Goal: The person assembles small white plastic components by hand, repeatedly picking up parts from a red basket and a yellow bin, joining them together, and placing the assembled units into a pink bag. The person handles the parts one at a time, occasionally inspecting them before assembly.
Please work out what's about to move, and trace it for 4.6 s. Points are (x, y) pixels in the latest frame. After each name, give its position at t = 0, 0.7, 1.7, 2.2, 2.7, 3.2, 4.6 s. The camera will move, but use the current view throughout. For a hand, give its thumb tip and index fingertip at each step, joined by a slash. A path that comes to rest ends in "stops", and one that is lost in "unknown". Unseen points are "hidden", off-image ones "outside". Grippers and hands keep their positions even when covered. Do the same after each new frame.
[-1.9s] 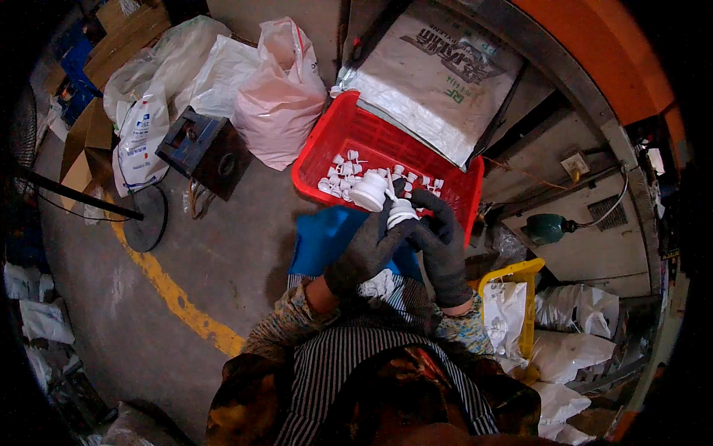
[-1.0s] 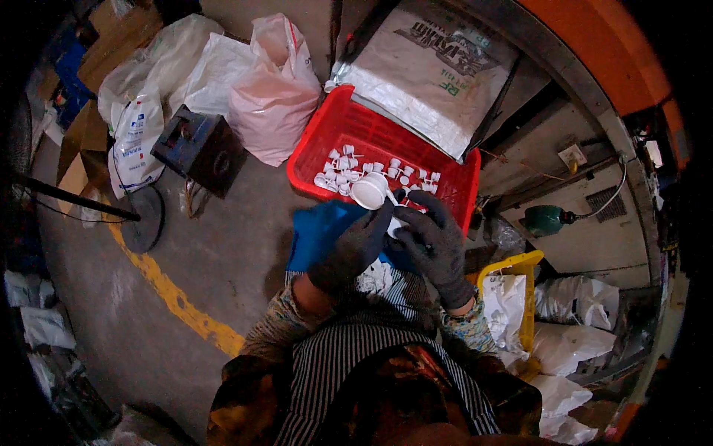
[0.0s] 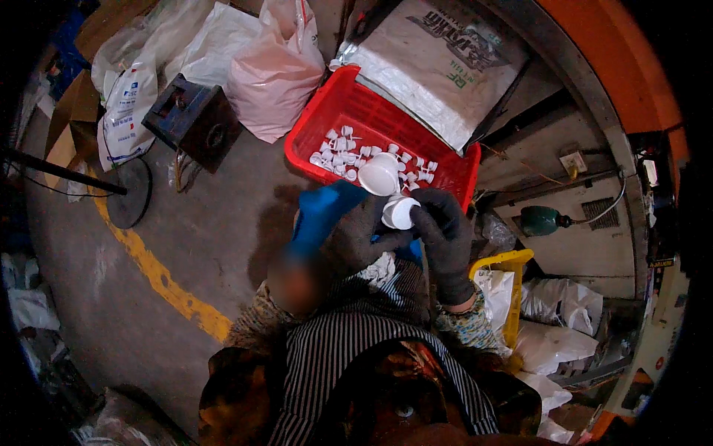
white plastic twin-cap part on a sprue: (389, 192) (390, 193) (413, 195) (380, 187) (377, 187) (389, 192) (386, 205)
left hand: (406, 240)/(402, 198) (395, 221)/(396, 198) (403, 219)/(401, 194) (389, 228)/(389, 205) (385, 218)/(384, 199) (397, 216)/(399, 201) (378, 217)/(385, 186)
right hand: (417, 211)/(418, 195) (413, 216)/(415, 199) (415, 211)/(412, 190) (402, 210)/(396, 194) (397, 206)/(389, 193) (406, 220)/(413, 190) (401, 213)/(400, 191)

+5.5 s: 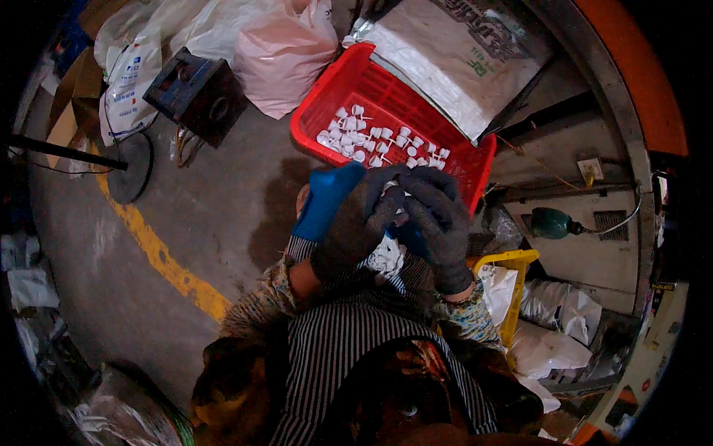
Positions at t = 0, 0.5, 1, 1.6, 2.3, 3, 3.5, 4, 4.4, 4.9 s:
white plastic twin-cap part on a sprue: (394, 198) (408, 204) (398, 188) (402, 184) (401, 188) (398, 199) (396, 203) (396, 194) stops
left hand: (400, 202)/(403, 175) (398, 210)/(406, 189) (389, 190)/(395, 164) (389, 193)/(394, 159) (395, 205)/(408, 177) (403, 218)/(403, 175) (400, 219)/(398, 186) (392, 210)/(399, 181) (395, 204)/(400, 179) (398, 208)/(398, 171)
right hand: (410, 205)/(407, 180) (409, 217)/(414, 196) (405, 207)/(418, 178) (414, 201)/(421, 182) (414, 199)/(418, 177) (412, 202)/(414, 183) (409, 198)/(407, 184) (403, 203)/(408, 190) (414, 197)/(416, 186) (414, 203)/(414, 181)

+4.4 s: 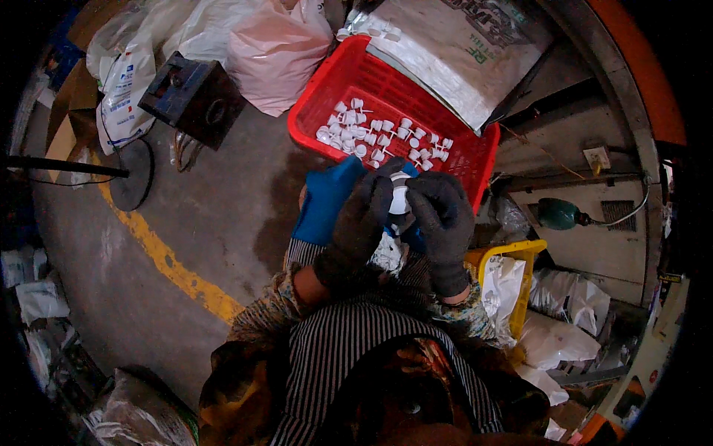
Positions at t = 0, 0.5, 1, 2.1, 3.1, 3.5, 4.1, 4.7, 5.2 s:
left hand: (396, 205)/(400, 180) (399, 209)/(398, 170) (393, 222)/(393, 186) (384, 196)/(384, 181) (391, 205)/(389, 179) (394, 205)/(396, 178) (393, 206)/(395, 184) (394, 209)/(393, 184) (387, 197)/(389, 187)
right hand: (416, 196)/(417, 185) (415, 203)/(415, 179) (407, 217)/(409, 195) (393, 193)/(395, 182) (403, 197)/(408, 183) (403, 206)/(405, 191) (409, 198)/(407, 194) (405, 201)/(403, 187) (402, 203)/(397, 183)

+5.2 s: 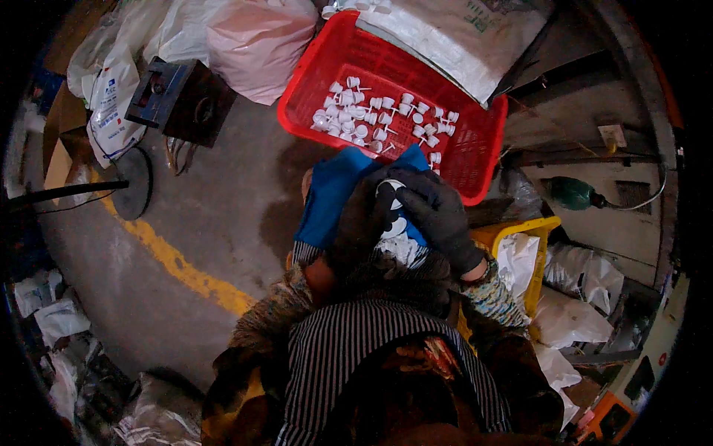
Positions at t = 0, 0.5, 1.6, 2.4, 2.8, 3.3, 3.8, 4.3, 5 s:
left hand: (389, 189)/(391, 177) (378, 189)/(385, 175) (387, 186)/(391, 185) (392, 196)/(390, 178) (398, 200)/(395, 173) (391, 208)/(387, 179) (391, 195)/(395, 168) stops

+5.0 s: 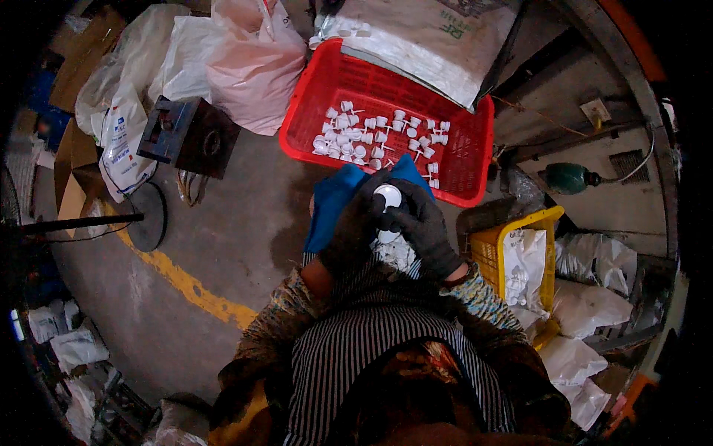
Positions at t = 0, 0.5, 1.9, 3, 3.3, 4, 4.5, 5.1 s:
white plastic twin-cap part on a sprue: (388, 203) (388, 201) (388, 204) (365, 197) (368, 201) (368, 208) (367, 211) (361, 211)
left hand: (382, 202)/(383, 176) (390, 207)/(386, 179) (387, 213)/(388, 183) (363, 197)/(358, 169) (362, 201)/(361, 177) (369, 210)/(364, 189) (374, 210)/(361, 186) (352, 210)/(348, 187)
right hand: (391, 210)/(394, 186) (395, 204)/(395, 188) (391, 211)/(394, 185) (371, 198)/(374, 176) (370, 196)/(372, 178) (368, 207)/(371, 194) (370, 209)/(374, 197) (362, 208)/(358, 188)

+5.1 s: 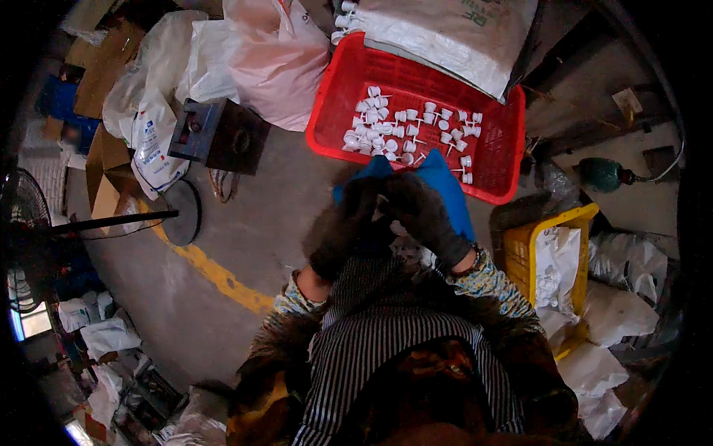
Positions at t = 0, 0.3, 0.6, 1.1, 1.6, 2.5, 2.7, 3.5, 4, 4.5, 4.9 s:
left hand: (377, 208)/(373, 184) (373, 202)/(367, 180) (371, 202)/(376, 186) (372, 203)/(382, 185) (378, 206)/(387, 185) (380, 199)/(384, 185) (377, 199)/(384, 181) (389, 208)/(387, 181) (401, 220)/(394, 183) (402, 218)/(393, 183) (403, 212)/(393, 184)
right hand: (387, 207)/(382, 186) (379, 209)/(377, 187) (383, 207)/(383, 188) (388, 206)/(389, 188) (389, 209)/(388, 191) (388, 207)/(388, 189) (395, 203)/(395, 189) (396, 198)/(396, 185) (396, 205)/(395, 189) (402, 216)/(395, 187) (405, 212)/(393, 187)

